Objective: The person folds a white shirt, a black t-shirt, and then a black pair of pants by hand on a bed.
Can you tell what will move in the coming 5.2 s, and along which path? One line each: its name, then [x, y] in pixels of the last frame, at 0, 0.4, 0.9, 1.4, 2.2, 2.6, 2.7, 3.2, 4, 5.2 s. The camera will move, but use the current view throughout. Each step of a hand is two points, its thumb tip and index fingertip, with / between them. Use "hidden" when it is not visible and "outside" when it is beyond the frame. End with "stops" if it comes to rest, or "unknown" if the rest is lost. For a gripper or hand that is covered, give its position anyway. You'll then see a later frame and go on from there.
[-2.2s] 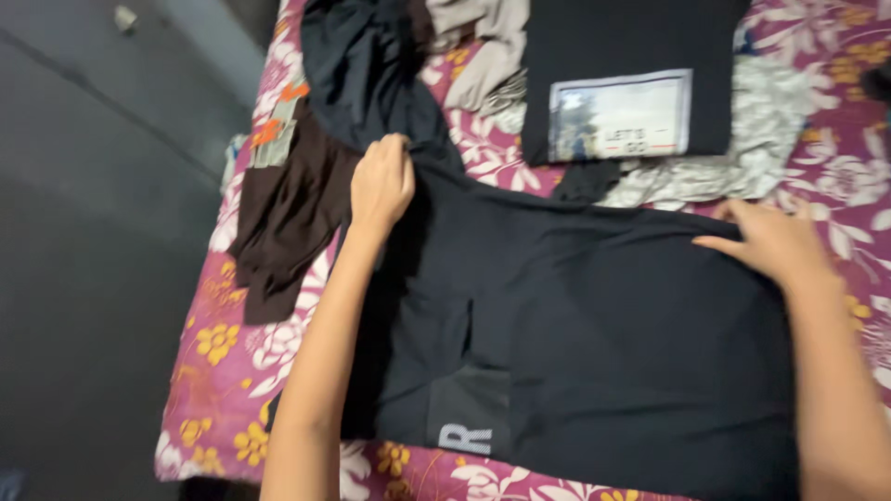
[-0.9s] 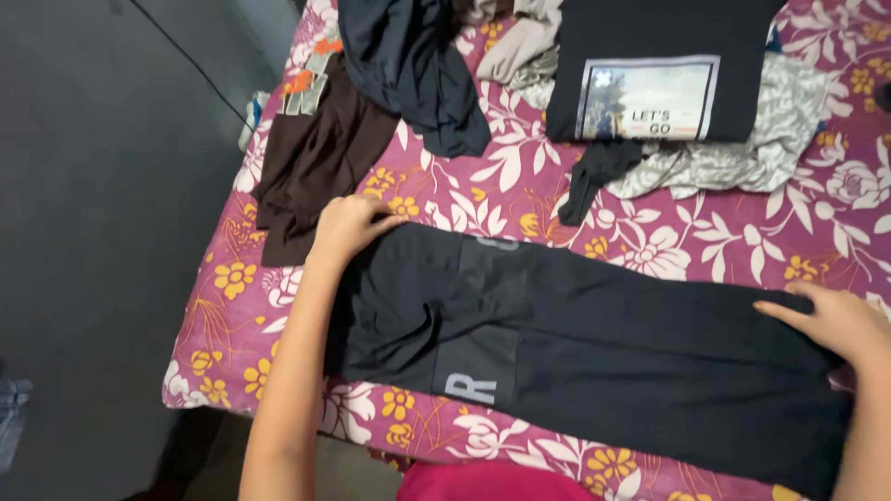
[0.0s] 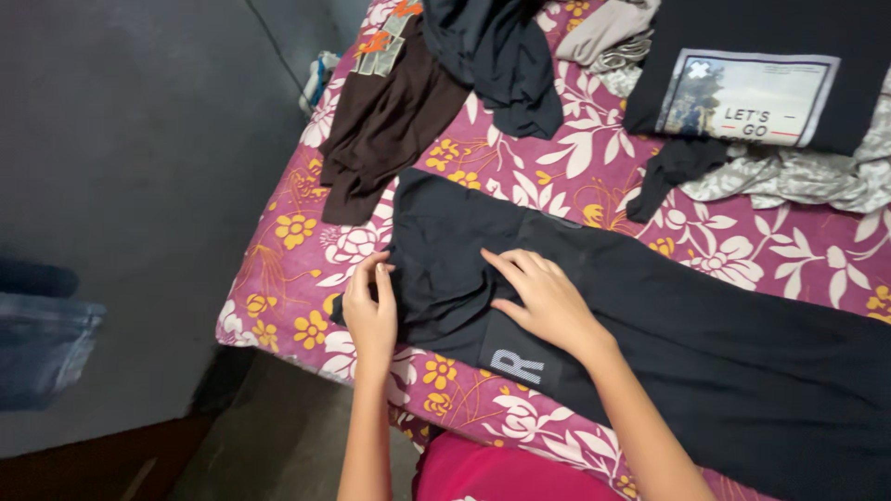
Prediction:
black t-shirt with grey lettered band: [606, 320] [620, 343] [611, 334] [599, 333] [584, 325] [555, 315] [556, 309] [574, 322] [558, 324] [652, 363]
left hand: [393, 264]/[392, 255] [422, 268]/[404, 245] [644, 245]/[641, 218] [631, 243]/[618, 220] [758, 310]/[742, 282] [728, 317]/[723, 259] [732, 307]/[726, 251] [716, 488]/[754, 459] outside/[801, 493] [830, 500]/[858, 472]
right hand: [506, 301]/[495, 260] [531, 323]/[523, 318] [853, 339]/[870, 334] outside [777, 363]/[806, 356] [771, 450]/[823, 431] [769, 447]/[813, 429] [794, 474]/[800, 445] [856, 457]/[820, 404] outside

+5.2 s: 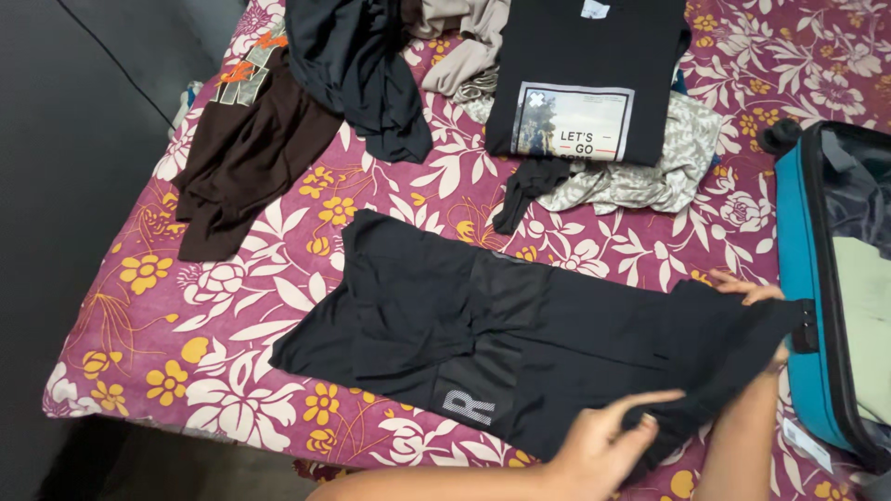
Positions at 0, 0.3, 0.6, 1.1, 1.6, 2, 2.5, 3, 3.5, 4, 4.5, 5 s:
black t-shirt with grey lettered band: [522, 341] [466, 307] [413, 309] [420, 321] [547, 158] [489, 291] [481, 302] [481, 309] [491, 298] [487, 287] [474, 297] [741, 214]
left hand: [653, 424]/[671, 395] [444, 347]/[459, 357] [298, 342]/[309, 329] [314, 338]/[293, 345] [381, 190]/[360, 151] [390, 352]/[412, 328] [483, 247]/[492, 216] [485, 239]/[485, 200] [476, 246]/[474, 208] [446, 265]/[405, 230] [445, 256]/[437, 226] [683, 175]/[655, 118]
right hand: [774, 340]/[743, 302] [583, 206]/[589, 187] [375, 199]/[379, 188] [374, 226]/[389, 214] [652, 155]/[690, 120] [564, 371]/[561, 353] [525, 250]/[518, 218] [524, 251]/[542, 219] [547, 288]/[571, 258] [550, 296]/[575, 281] [540, 286]/[554, 261] [848, 210]/outside

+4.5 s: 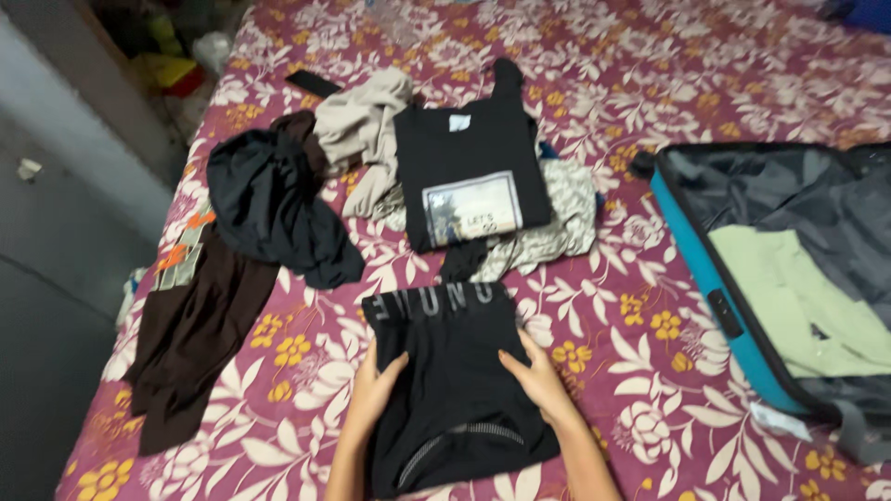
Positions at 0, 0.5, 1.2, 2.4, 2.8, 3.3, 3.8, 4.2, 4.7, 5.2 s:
black t-shirt with grey lettered band: [452, 383] [638, 231] [636, 261] stops
dark charcoal t-shirt with grey lettering: [276, 205] [276, 205] [276, 205] [271, 202] [280, 202] [390, 325] [460, 339] [457, 335] [503, 336] [487, 334]
left hand: [406, 357]/[392, 331] [569, 223]/[531, 186] [441, 351]/[434, 319] [343, 269]/[333, 258] [349, 272]/[346, 266] [524, 409]/[522, 388] [433, 388]/[424, 360] [457, 392]/[440, 382] [367, 387]/[368, 389] [369, 313]/[333, 306]
right hand: [501, 353]/[506, 325] [704, 205]/[733, 176] [457, 360]/[455, 326] [458, 362]/[455, 328] [460, 364]/[458, 329] [517, 358]/[522, 335] [612, 363]/[617, 329] [459, 339]/[470, 309] [668, 309]/[661, 306] [535, 320]/[574, 286]

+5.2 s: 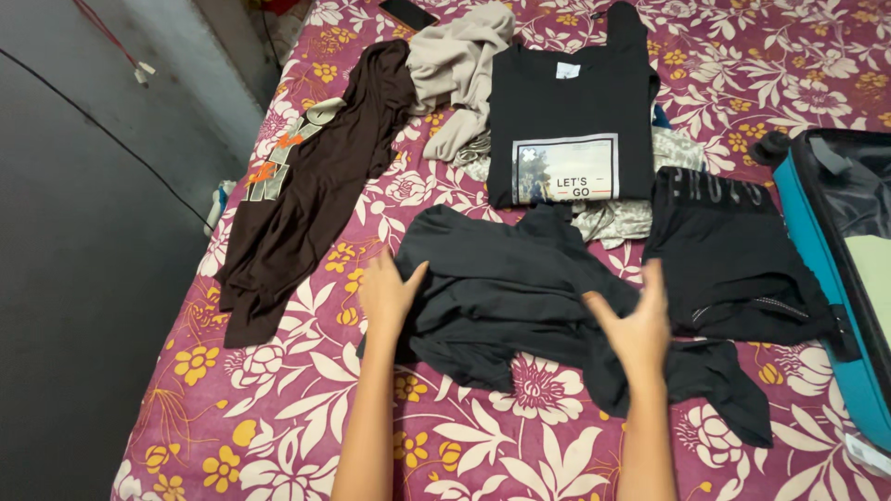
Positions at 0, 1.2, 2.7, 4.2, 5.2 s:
dark charcoal t-shirt with grey lettering: [536, 306] [545, 333] [527, 335] [550, 351] [545, 357]
left hand: [421, 267]/[386, 255] [436, 396]/[460, 377] [341, 294]/[343, 288] [383, 311]/[378, 310] [457, 320]/[456, 332]
right hand: [591, 299]/[639, 272] [547, 351]/[549, 329] [542, 421]/[540, 416] [571, 369]/[575, 364] [522, 418]/[524, 412]

